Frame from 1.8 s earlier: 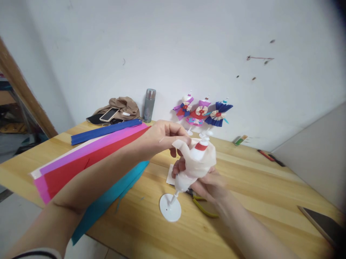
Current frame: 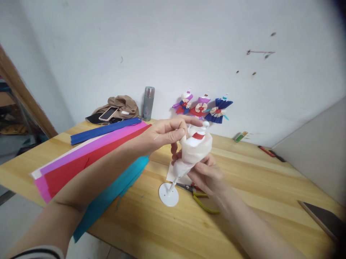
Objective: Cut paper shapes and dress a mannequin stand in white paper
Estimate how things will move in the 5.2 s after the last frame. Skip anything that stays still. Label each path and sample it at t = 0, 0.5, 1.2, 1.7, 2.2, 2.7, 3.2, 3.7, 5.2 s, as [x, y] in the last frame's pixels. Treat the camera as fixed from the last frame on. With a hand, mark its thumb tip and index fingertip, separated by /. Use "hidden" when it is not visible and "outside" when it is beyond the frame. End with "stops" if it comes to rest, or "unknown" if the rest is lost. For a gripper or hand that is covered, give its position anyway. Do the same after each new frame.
white mannequin stand wrapped in white paper: [187, 163] [189, 147] [187, 147] [186, 147] [192, 148] [195, 144] [195, 146] [190, 149] [190, 149]
left hand: [190, 130]/[187, 142] [196, 138]/[192, 143] [196, 147]/[192, 145] [193, 146]/[191, 145] [197, 148]/[193, 151] [194, 150]/[195, 149] [199, 143]/[202, 142] [195, 147]/[186, 152] [189, 150]/[193, 147]
right hand: [195, 162]/[183, 153] [193, 144]/[192, 138] [190, 144]/[188, 137] [189, 145]/[188, 138] [192, 147]/[194, 138] [190, 150]/[194, 140] [195, 144]/[197, 137] [190, 145]/[190, 141] [208, 140]/[206, 138]

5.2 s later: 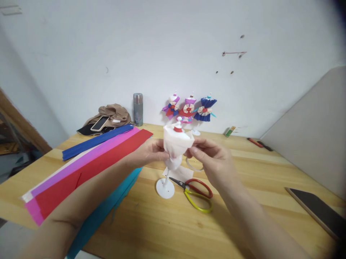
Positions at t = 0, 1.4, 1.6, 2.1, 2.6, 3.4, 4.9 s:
left hand: [173, 157]/[179, 152] [169, 150]/[182, 155] [169, 149]/[179, 156] [170, 149]/[177, 156] [169, 148]/[179, 154] [171, 148]/[177, 150] [156, 130]/[185, 129]
right hand: [188, 146]/[187, 143] [182, 143]/[189, 156] [176, 149]/[182, 156] [177, 149]/[183, 157] [180, 152]/[185, 158] [182, 156]/[173, 159] unknown

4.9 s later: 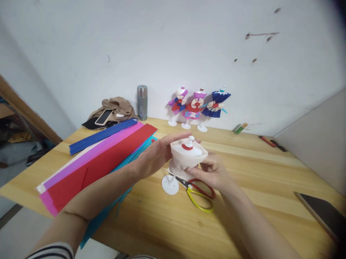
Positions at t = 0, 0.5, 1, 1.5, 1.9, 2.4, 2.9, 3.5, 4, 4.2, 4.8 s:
white mannequin stand wrapped in white paper: [182, 163] [182, 160] [181, 156] [182, 150] [185, 159] [189, 164] [187, 165] [188, 166] [183, 156] [181, 152] [184, 153]
left hand: [161, 139]/[194, 136] [171, 157]/[190, 134] [186, 169]/[196, 154] [186, 154]/[188, 151] [187, 160]/[191, 161] [190, 164]/[198, 169] [190, 164]/[196, 169] [189, 168]/[197, 170] [185, 157]/[190, 159] [183, 153]/[188, 152] [185, 157]/[190, 156]

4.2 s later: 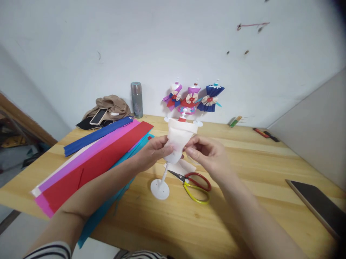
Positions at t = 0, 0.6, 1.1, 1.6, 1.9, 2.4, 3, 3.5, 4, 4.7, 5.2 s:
white mannequin stand wrapped in white paper: [175, 147] [178, 148] [175, 145] [175, 144] [177, 145] [176, 145] [184, 152] [183, 150] [186, 153] [169, 142] [176, 145]
left hand: [176, 147]/[182, 147] [179, 151]/[184, 150] [178, 148]/[181, 144] [178, 148]/[180, 143] [180, 151]/[182, 145] [179, 152]/[181, 146] [185, 163]/[188, 154] [184, 161]/[188, 153] [184, 164]/[187, 155] [174, 143]/[174, 141] [182, 152]/[182, 145]
right hand: [181, 149]/[186, 149] [180, 146]/[187, 151] [179, 150]/[178, 147] [179, 148]/[181, 143] [179, 149]/[182, 148] [199, 138]/[192, 133] [205, 138]/[193, 141] [215, 138]/[196, 133] [231, 141]/[194, 128] [168, 156]/[169, 137] [173, 153]/[171, 142]

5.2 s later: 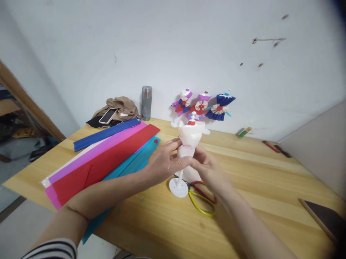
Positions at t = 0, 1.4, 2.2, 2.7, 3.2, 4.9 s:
white mannequin stand wrapped in white paper: [187, 150] [178, 160] [179, 158] [183, 155] [183, 155] hidden
left hand: [194, 158]/[193, 151] [170, 136]/[175, 136] [172, 141]/[183, 124] [172, 140]/[187, 127] [166, 128]/[178, 127] unknown
right hand: [184, 157]/[180, 147] [182, 168]/[171, 166] [181, 167]/[172, 160] [179, 164]/[175, 155] [179, 164]/[176, 155] [213, 148]/[211, 147]

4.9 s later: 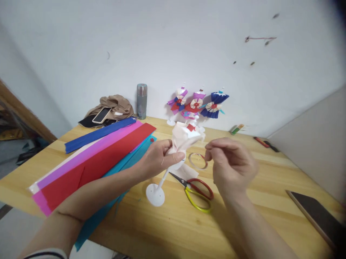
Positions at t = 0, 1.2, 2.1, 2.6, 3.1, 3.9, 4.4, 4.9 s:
white mannequin stand wrapped in white paper: hidden [178, 159] [179, 160] [181, 162] [180, 158] [182, 162] [181, 160] [176, 151]
right hand: [210, 146]/[207, 146] [207, 156]/[202, 158] [208, 151]/[202, 150] [206, 151]/[204, 157] [215, 147]/[213, 149] [210, 150]/[210, 162] [212, 155]/[211, 157] [220, 147]/[217, 154]

